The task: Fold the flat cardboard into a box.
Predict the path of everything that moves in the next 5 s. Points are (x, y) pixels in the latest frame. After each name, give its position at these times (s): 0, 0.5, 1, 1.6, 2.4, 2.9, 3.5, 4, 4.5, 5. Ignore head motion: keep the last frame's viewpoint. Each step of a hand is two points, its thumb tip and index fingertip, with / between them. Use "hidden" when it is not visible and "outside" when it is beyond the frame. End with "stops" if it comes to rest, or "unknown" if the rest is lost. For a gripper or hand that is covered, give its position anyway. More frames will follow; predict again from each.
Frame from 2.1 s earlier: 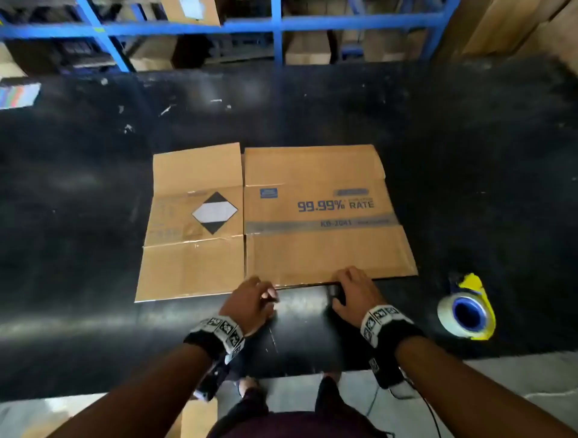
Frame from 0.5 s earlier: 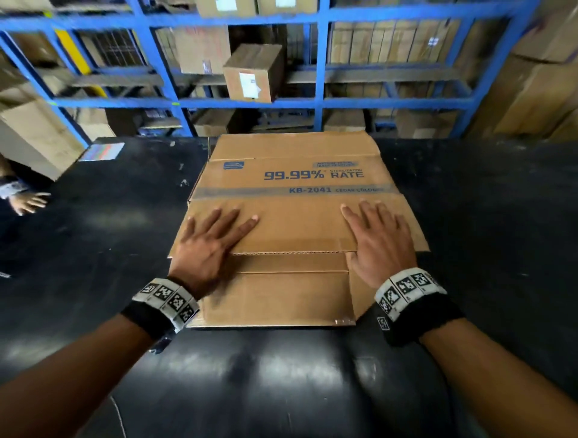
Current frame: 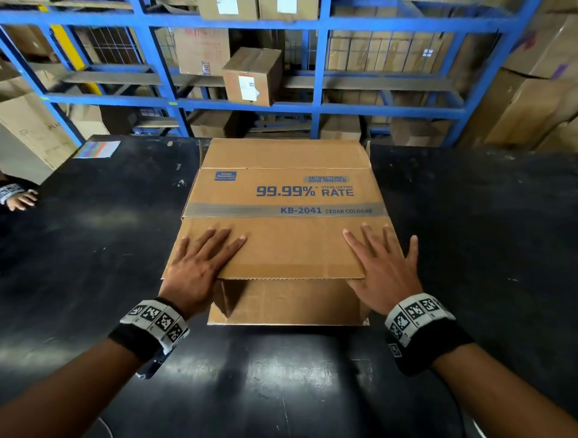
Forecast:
brown cardboard box: (284, 226) (290, 227) (290, 227) (297, 225) (298, 225) (300, 229) (299, 223) (295, 198) (298, 212) (299, 203)
left hand: (226, 276)/(241, 235) (206, 286)/(239, 241) (221, 273)/(232, 238) (235, 296)/(234, 248) (232, 335)/(226, 303) (240, 329)/(225, 303) (241, 318)/(221, 291) (193, 204)/(180, 228) (156, 214)/(171, 217) (176, 198)/(190, 223)
right hand: (342, 276)/(349, 229) (384, 288)/(359, 233) (357, 282)/(362, 239) (347, 306)/(351, 267) (354, 328)/(358, 297) (340, 327)/(357, 293) (341, 322)/(360, 288) (386, 202)/(416, 237) (401, 227)/(403, 215) (390, 210)/(386, 205)

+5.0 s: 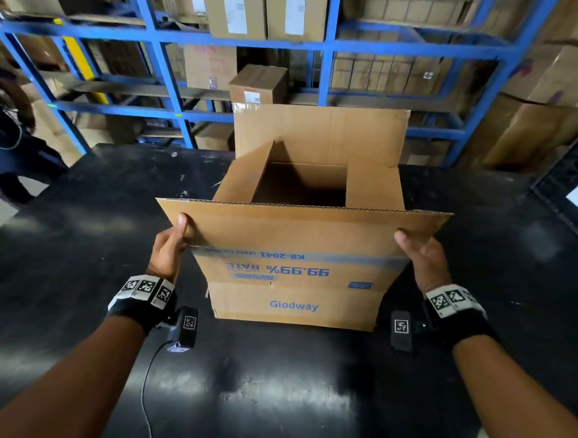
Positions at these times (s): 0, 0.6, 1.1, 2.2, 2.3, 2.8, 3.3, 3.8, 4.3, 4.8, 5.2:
brown cardboard box: (305, 221) (314, 221) (314, 223) (318, 247) (318, 253) (313, 260) (318, 261) (316, 258) (314, 262) (314, 288) (313, 327)
left hand: (183, 214)/(194, 237) (223, 193)/(208, 193) (250, 223)/(231, 197) (246, 255)/(227, 221) (249, 254)/(222, 210) (254, 234)/(238, 202) (258, 234)/(226, 203) (258, 229)/(221, 201) (250, 245)/(213, 211) (251, 271)/(216, 233) (251, 309)/(216, 266)
right hand: (396, 232)/(393, 227) (398, 227)/(437, 202) (382, 234)/(399, 210) (395, 174)/(416, 128) (398, 187)/(416, 148) (393, 248)/(404, 216) (377, 249)/(398, 217) (371, 250)/(400, 214) (375, 271)/(412, 228) (375, 299)/(411, 254) (378, 337)/(413, 285)

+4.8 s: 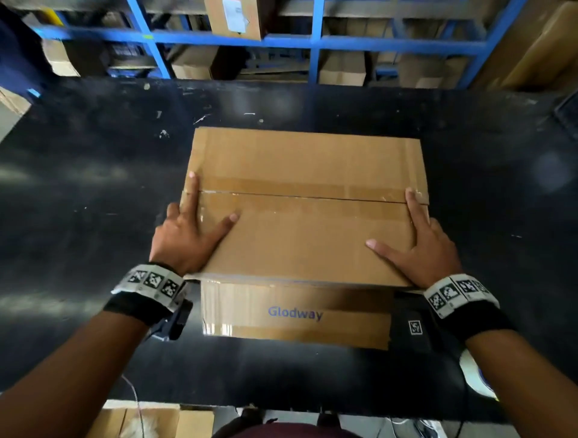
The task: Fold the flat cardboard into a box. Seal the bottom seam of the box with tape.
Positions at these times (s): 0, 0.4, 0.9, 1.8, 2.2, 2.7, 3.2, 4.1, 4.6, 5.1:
brown cardboard box: (304, 230) (305, 272) (298, 284) (297, 280) (287, 275) (288, 273) (292, 276) (301, 277) (303, 272) (303, 272)
yellow and blue tape dispenser: (477, 372) (477, 372) (477, 372) (477, 372) (477, 372) (500, 362) (530, 261) (259, 217) (167, 216) (148, 210)
left hand: (234, 215)/(191, 174) (237, 255)/(197, 211) (240, 262)/(207, 227) (282, 267)/(279, 233) (349, 273)/(344, 241) (352, 273)/(348, 241) (356, 273)/(342, 238) (262, 268)/(247, 234) (190, 235)/(196, 218) (201, 225)/(197, 214)
right hand: (371, 240)/(414, 189) (372, 277)/(413, 222) (355, 281)/(391, 238) (351, 279)/(387, 238) (392, 268)/(409, 240) (490, 372)/(506, 371) (466, 261)/(481, 243) (302, 236)/(303, 209) (238, 244)/(241, 217) (235, 244)/(225, 205)

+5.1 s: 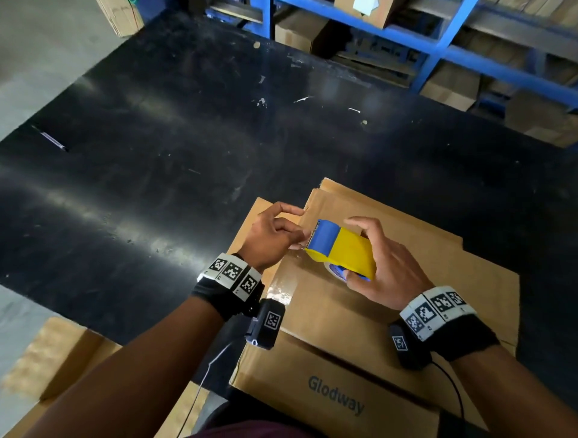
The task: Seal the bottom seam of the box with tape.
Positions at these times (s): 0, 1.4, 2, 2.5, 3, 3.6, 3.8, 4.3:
brown cardboard box: (375, 307) (375, 307) (375, 307) (375, 307) (376, 303) (379, 311) (378, 311) (390, 322)
yellow and blue tape dispenser: (340, 250) (353, 257) (361, 259) (361, 259) (370, 264) (467, 308) (474, 315) (564, 356)
left hand: (305, 232)/(301, 217) (267, 224)/(258, 210) (275, 237)/(273, 225) (279, 239)/(280, 229) (309, 272)/(313, 221) (310, 274)/(314, 222) (335, 290)/(350, 231) (395, 333)/(405, 263)
right hand: (344, 274)/(348, 227) (357, 277)/(350, 244) (366, 279)/(358, 246) (366, 280)/(358, 245) (372, 288)/(361, 249) (471, 338)/(452, 290) (471, 338)/(452, 295) (553, 380)/(530, 327)

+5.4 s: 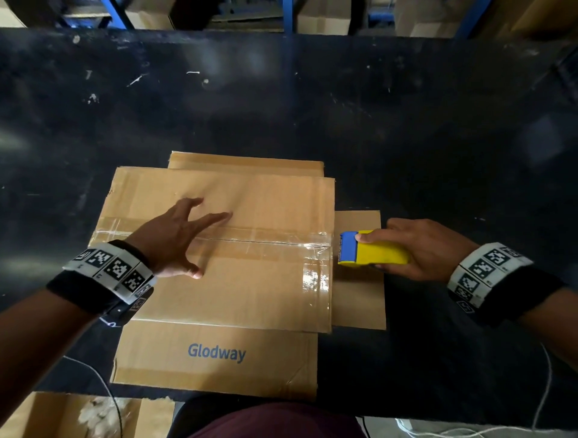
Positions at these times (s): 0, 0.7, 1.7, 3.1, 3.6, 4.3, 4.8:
yellow and blue tape dispenser: (373, 250) (397, 288) (346, 336) (321, 254) (319, 260) (318, 266) (308, 422)
left hand: (204, 279)/(229, 209) (337, 294)/(339, 252) (332, 258)/(357, 240) (325, 169)/(344, 158) (327, 177)/(337, 163) (280, 289)/(303, 215) (279, 285)/(303, 215)
right hand: (383, 269)/(362, 235) (390, 302)/(387, 267) (315, 350)/(374, 319) (289, 258)/(336, 232) (288, 265)/(333, 239) (299, 273)/(338, 248) (280, 427)/(324, 390)

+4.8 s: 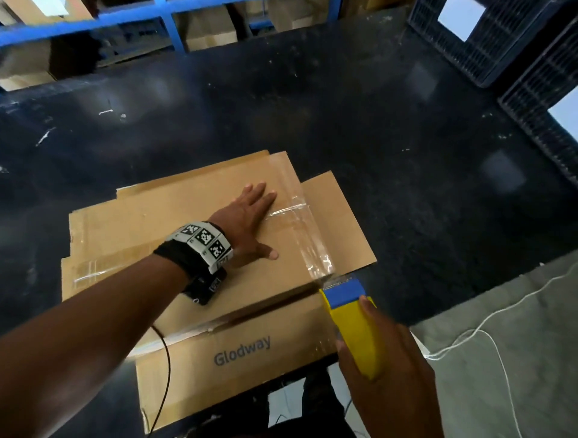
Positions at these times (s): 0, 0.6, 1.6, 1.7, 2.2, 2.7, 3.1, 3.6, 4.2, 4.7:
brown cardboard box: (208, 271) (206, 267) (207, 273) (212, 277) (247, 261) (274, 245) stops
yellow and blue tape dispenser: (352, 325) (344, 325) (370, 307) (373, 305) (163, 263) (141, 285) (122, 290) (82, 261) (92, 274) (101, 260)
left hand: (278, 254)/(272, 188) (278, 256)/(284, 198) (300, 277)/(293, 237) (242, 271)/(233, 236) (136, 309)/(111, 280) (104, 230)/(120, 219) (116, 249)/(124, 225) (106, 217)/(112, 194) (111, 185)/(118, 167) (124, 194)/(129, 177)

